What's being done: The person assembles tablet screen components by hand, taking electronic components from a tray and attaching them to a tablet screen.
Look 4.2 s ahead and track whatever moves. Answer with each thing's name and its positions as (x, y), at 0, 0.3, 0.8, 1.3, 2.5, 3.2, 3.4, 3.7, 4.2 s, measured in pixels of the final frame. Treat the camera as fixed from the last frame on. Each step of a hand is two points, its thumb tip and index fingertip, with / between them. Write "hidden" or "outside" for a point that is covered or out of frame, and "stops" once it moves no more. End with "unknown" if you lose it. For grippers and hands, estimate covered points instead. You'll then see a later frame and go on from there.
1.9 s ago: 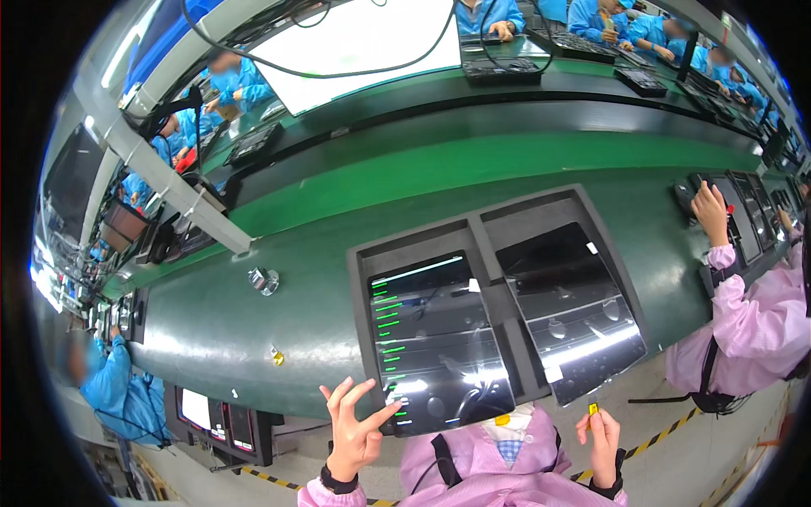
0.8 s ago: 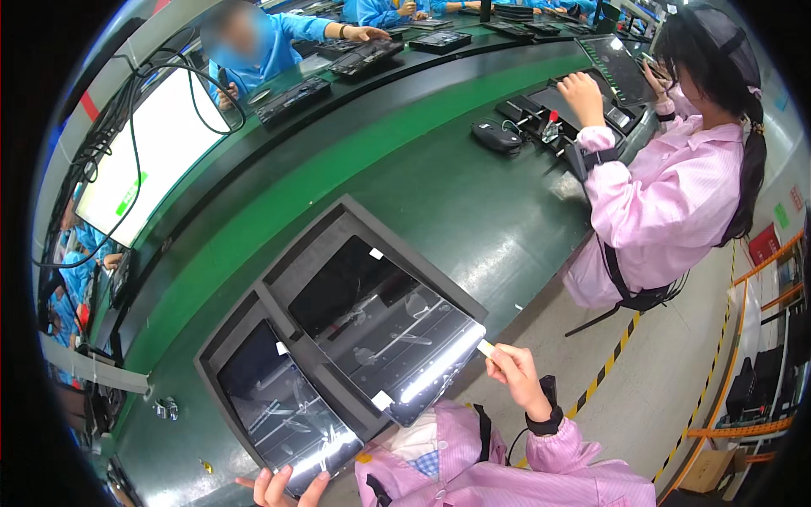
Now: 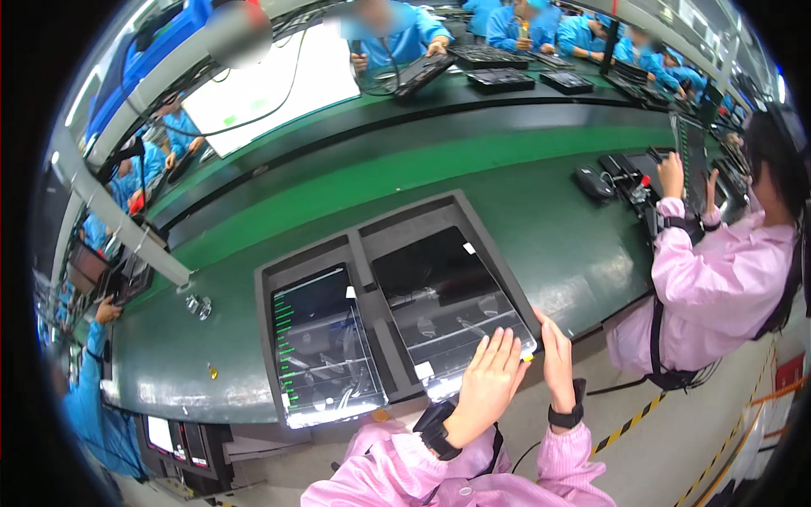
black tablet with protective film: (450, 308) (420, 322) (418, 326) (416, 323) (365, 309) (365, 309) (365, 309) (365, 309) (389, 306)
left hand: (526, 364)/(517, 341) (475, 400)/(476, 380) (492, 400)/(490, 379) (423, 440)/(426, 421) (391, 457)/(395, 444) (227, 395)/(217, 372) (228, 383)/(233, 369) (231, 374)/(244, 367) (256, 290)/(265, 283)
right hand: (548, 323)/(533, 309) (508, 334)/(507, 321) (449, 275)/(462, 251) (456, 268)/(461, 253) (446, 386)/(429, 374) (494, 325)/(492, 292) (481, 292)/(479, 260) (447, 242)/(434, 231) (439, 242)/(427, 238)

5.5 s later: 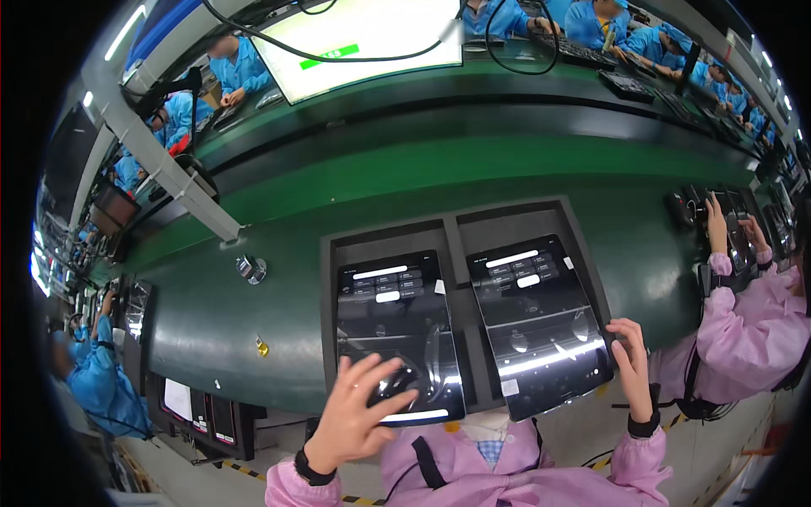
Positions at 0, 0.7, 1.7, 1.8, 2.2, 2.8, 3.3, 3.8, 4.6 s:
small yellow USB dongle: (601, 392) (601, 392) (601, 392) (601, 392) (601, 392) (601, 392) (587, 392) (519, 429) (588, 411)
left hand: (401, 431)/(414, 398) (410, 445)/(419, 405) (369, 362)/(378, 332) (372, 361)/(382, 331) (408, 359)/(420, 336) (430, 391)/(433, 351) (506, 398)/(513, 352) (495, 398)/(502, 349) (422, 432)/(418, 380)
right hand: (615, 346)/(610, 333) (594, 373)/(598, 333) (556, 338)/(552, 337) (554, 340)/(550, 336) (588, 335)/(579, 338) (602, 338)/(596, 337) (596, 379)/(578, 389) (523, 434)/(520, 415) (555, 421)/(551, 421)

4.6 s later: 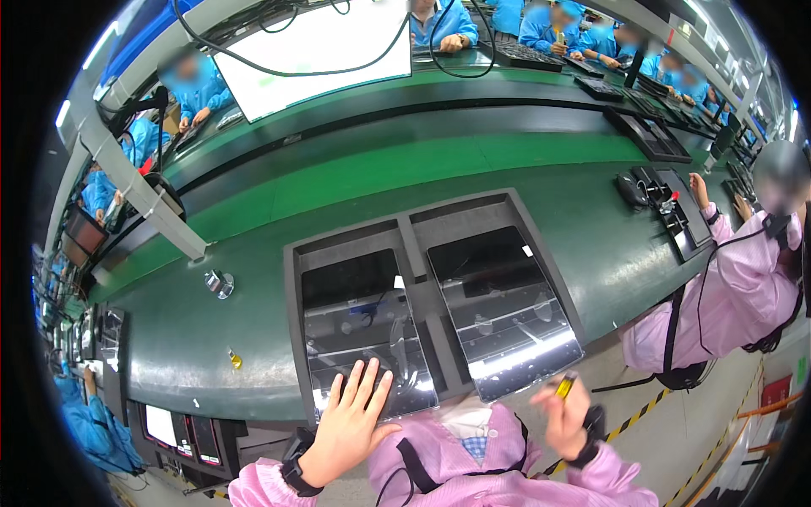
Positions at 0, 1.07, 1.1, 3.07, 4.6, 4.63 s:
black foam two-slot tray: (423, 297) (382, 147) (382, 145) (349, 131) stops
black tablet with protective film: (365, 332) (340, 154) (339, 151) (316, 139) stops
black tablet with protective film: (504, 311) (429, 138) (428, 136) (425, 111) stops
small yellow USB dongle: (564, 387) (430, 136) (429, 134) (470, 197) (542, 183) (545, 183)
left hand: (401, 427)/(390, 374) (323, 228)/(355, 174) (322, 225)/(355, 171) unknown
right hand: (532, 401)/(529, 401) (428, 150)/(435, 159) (427, 147)/(434, 156) (467, 209)/(470, 210) (526, 193)/(515, 191) (529, 192)/(519, 190)

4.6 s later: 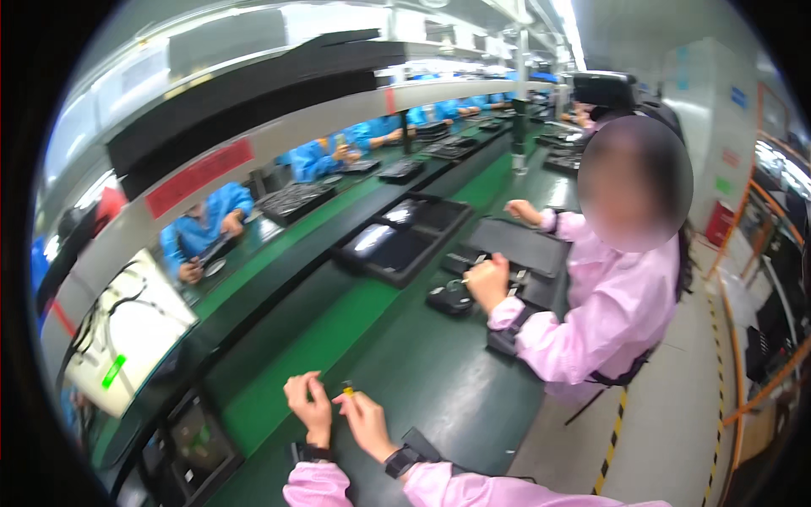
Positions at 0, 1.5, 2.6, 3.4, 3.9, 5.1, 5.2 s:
small yellow USB dongle: (348, 389) (358, 388) (359, 393) (387, 377) (383, 472) (361, 472) (367, 475)
black foam two-slot tray: (404, 236) (404, 236) (367, 268) (294, 425) outside stops
black tablet with protective film: (387, 248) (387, 248) (342, 287) (268, 461) outside stops
black tablet with protective film: (426, 215) (426, 215) (386, 245) (322, 388) (317, 502) (321, 503) outside
left hand: (313, 379)/(316, 376) (333, 353)/(330, 351) (350, 343)/(340, 331) outside outside outside outside
right hand: (345, 399)/(337, 400) (356, 394)/(346, 395) (356, 397)/(349, 402) (381, 386)/(369, 387) (386, 480)/(380, 487) (366, 479)/(370, 494) (374, 480)/(378, 498)

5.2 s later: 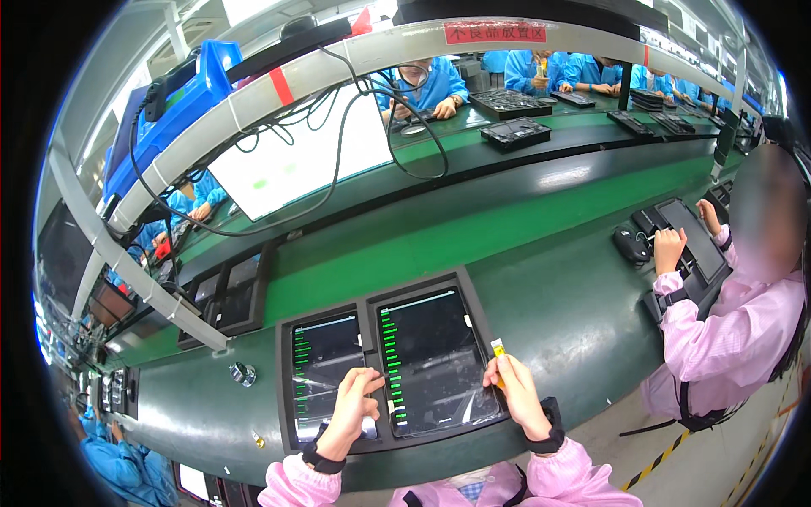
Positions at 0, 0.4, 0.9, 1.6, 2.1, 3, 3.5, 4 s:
small yellow USB dongle: (498, 349) (538, 370) (554, 390) (554, 383) (549, 391) (544, 390) (551, 416) (530, 446)
black tablet with protective film: (329, 376) (329, 376) (332, 381) (339, 332) hidden hidden (357, 398) (357, 398)
black tablet with protective film: (436, 363) (443, 385) (460, 373) stops
left hand: (366, 371)/(375, 375) (357, 397)/(370, 400) (365, 385)/(368, 376) (366, 385)/(365, 372) (354, 389)/(343, 384) (357, 415)/(354, 410) unknown
right hand: (502, 356)/(490, 375) (542, 371)/(529, 392) (551, 397)/(535, 401) (553, 389)/(538, 393) (546, 397)/(532, 401) (541, 396)/(526, 400) (552, 423)/(531, 425) (527, 450)/(508, 455)

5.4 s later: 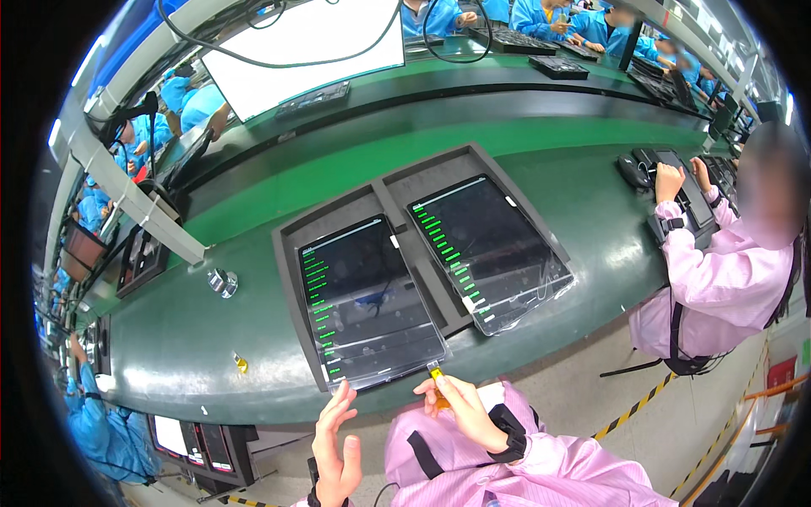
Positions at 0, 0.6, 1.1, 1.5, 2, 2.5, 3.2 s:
small yellow USB dongle: (435, 371) (437, 369) (434, 369) hidden hidden hidden (554, 301)
left hand: (351, 435)/(345, 401) (400, 415)/(388, 381) (437, 385)/(429, 347) (425, 365)/(421, 349) (421, 367)/(421, 347) (415, 370)/(420, 349) (435, 379)/(438, 360)
right hand: (441, 379)/(415, 391) (438, 368)/(415, 380) (447, 357)/(440, 357) (437, 359)/(437, 357) (435, 362)/(439, 361) (489, 375)/(480, 355) (558, 308)/(545, 325)

